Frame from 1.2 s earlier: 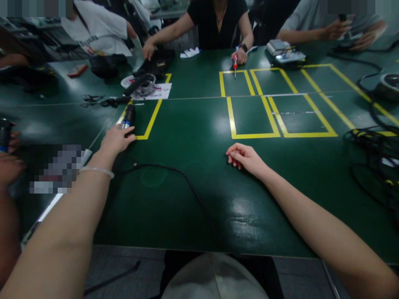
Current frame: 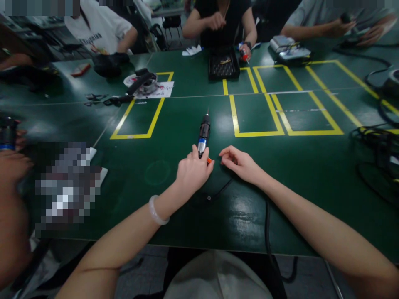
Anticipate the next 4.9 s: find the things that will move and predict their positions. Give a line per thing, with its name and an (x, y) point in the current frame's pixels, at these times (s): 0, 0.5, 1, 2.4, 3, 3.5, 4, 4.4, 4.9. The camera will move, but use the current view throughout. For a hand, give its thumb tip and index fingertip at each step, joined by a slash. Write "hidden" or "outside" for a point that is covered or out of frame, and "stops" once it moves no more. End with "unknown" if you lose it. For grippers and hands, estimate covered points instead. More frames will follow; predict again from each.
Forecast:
black and blue corded electric screwdriver: (203, 140) (221, 143) (221, 143) (221, 144) (219, 143) (168, 130) (124, 122) (125, 122) (140, 129)
left hand: (213, 161)/(208, 149) (225, 172)/(227, 156) (221, 165)/(223, 164) (226, 172)/(225, 154) (222, 167)/(223, 158) (173, 149)/(172, 142) (135, 134)/(131, 128) (140, 135)/(124, 124) (150, 140)/(140, 132)
right hand: (223, 161)/(220, 159) (223, 157)/(226, 161) (224, 154)/(230, 161) (222, 167)/(225, 163) (232, 155)/(230, 153) stops

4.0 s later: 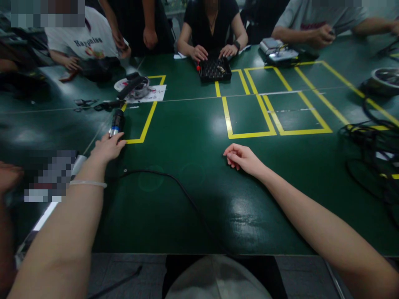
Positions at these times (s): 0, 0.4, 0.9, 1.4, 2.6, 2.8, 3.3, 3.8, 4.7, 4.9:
black and blue corded electric screwdriver: (115, 128) (116, 128) (132, 134) (196, 147) (211, 147) stops
left hand: (127, 140)/(124, 134) (132, 140)/(115, 130) (143, 145)/(133, 138) (206, 167)/(199, 150) (219, 175)/(217, 156) (219, 175)/(217, 156) (216, 171)/(217, 164) (216, 172)/(213, 171) (218, 178)/(217, 158) (218, 178)/(216, 159)
right hand: (226, 156)/(225, 156) (226, 156)/(225, 157) (225, 156)/(224, 157) (217, 165)/(214, 163) (215, 160)/(222, 167) (215, 160)/(223, 168) (214, 160)/(223, 167) (214, 163)/(220, 168) (215, 176)/(218, 170) (215, 174)/(218, 171)

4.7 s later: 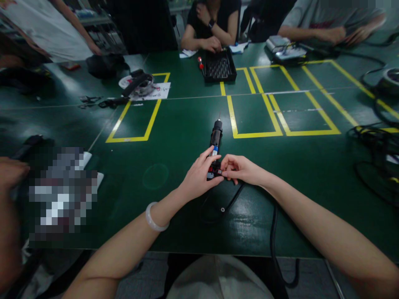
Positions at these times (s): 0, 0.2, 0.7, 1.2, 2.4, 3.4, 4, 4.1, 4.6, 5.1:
black and blue corded electric screwdriver: (215, 148) (215, 148) (215, 148) (212, 147) (121, 128) (158, 137) (213, 145) stops
left hand: (222, 178)/(222, 158) (223, 178)/(221, 159) (226, 177)/(221, 160) (220, 172)/(217, 165) (136, 138)/(128, 132) (169, 152)/(164, 142) (220, 169)/(217, 147) (219, 172)/(215, 148) (217, 174)/(216, 155) (217, 174)/(217, 157)
right hand: (220, 176)/(223, 170) (220, 173)/(223, 171) (221, 171)/(220, 165) (226, 164)/(225, 161) (231, 155)/(231, 155) (229, 154)/(228, 155) (221, 171)/(214, 163) (220, 173)/(214, 167) (219, 161)/(223, 165) (219, 160)/(223, 165)

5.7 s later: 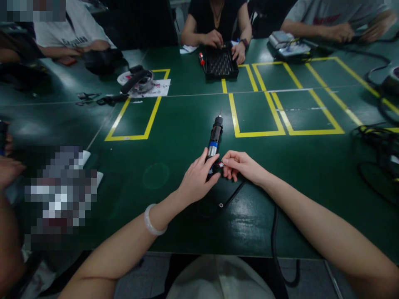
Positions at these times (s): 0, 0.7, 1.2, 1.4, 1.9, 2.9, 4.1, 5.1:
black and blue corded electric screwdriver: (214, 144) (214, 144) (215, 144) (215, 143) (214, 143) (214, 144) (149, 129) (117, 124)
left hand: (218, 173)/(218, 156) (218, 173)/(218, 155) (218, 168)/(219, 163) (217, 168)/(217, 166) (219, 173)/(218, 153) (220, 174)/(215, 150) (157, 148)/(155, 140) (132, 130)/(121, 127)
right hand: (220, 160)/(224, 164) (221, 161)/(224, 165) (221, 162)/(223, 163) (222, 167)/(221, 163) (221, 172)/(222, 172) (219, 170)/(219, 166) (236, 149)/(234, 150) (235, 150)/(233, 152)

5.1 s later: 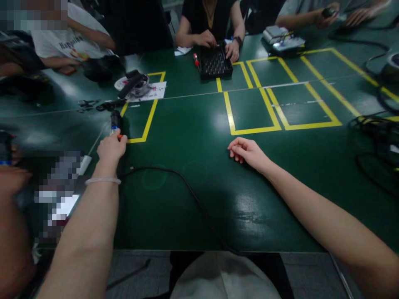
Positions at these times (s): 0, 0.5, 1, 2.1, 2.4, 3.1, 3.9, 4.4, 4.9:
black and blue corded electric screwdriver: (115, 128) (180, 139) (209, 142) stops
left hand: (131, 133)/(120, 131) (192, 156)/(186, 145) (219, 162)/(214, 144) (218, 164)/(216, 162) (217, 165)/(217, 162) (216, 164)/(216, 160) (215, 156)/(213, 140) (224, 172)/(218, 144) (224, 166)/(220, 150)
right hand: (230, 148)/(229, 150) (234, 145)/(230, 146) (218, 164)/(215, 159) (219, 153)/(224, 160) (219, 154)/(224, 160) (221, 164)/(221, 160) stops

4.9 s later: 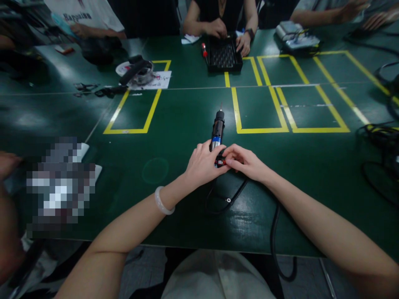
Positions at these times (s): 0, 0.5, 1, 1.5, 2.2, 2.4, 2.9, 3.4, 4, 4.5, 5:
black and blue corded electric screwdriver: (216, 139) (209, 136) (151, 117) (157, 120) (167, 126) (196, 133) (219, 137) stops
left hand: (229, 165)/(225, 148) (210, 163)/(214, 147) (159, 135)/(156, 122) unknown
right hand: (225, 162)/(224, 159) (236, 147)/(235, 148) (236, 146)/(235, 149) (235, 146)/(235, 149) (234, 146)/(234, 148) (233, 148)/(232, 151) (224, 161)/(223, 158) (228, 150)/(233, 155) (228, 152)/(233, 155) (228, 152)/(231, 154) (229, 159)/(230, 153)

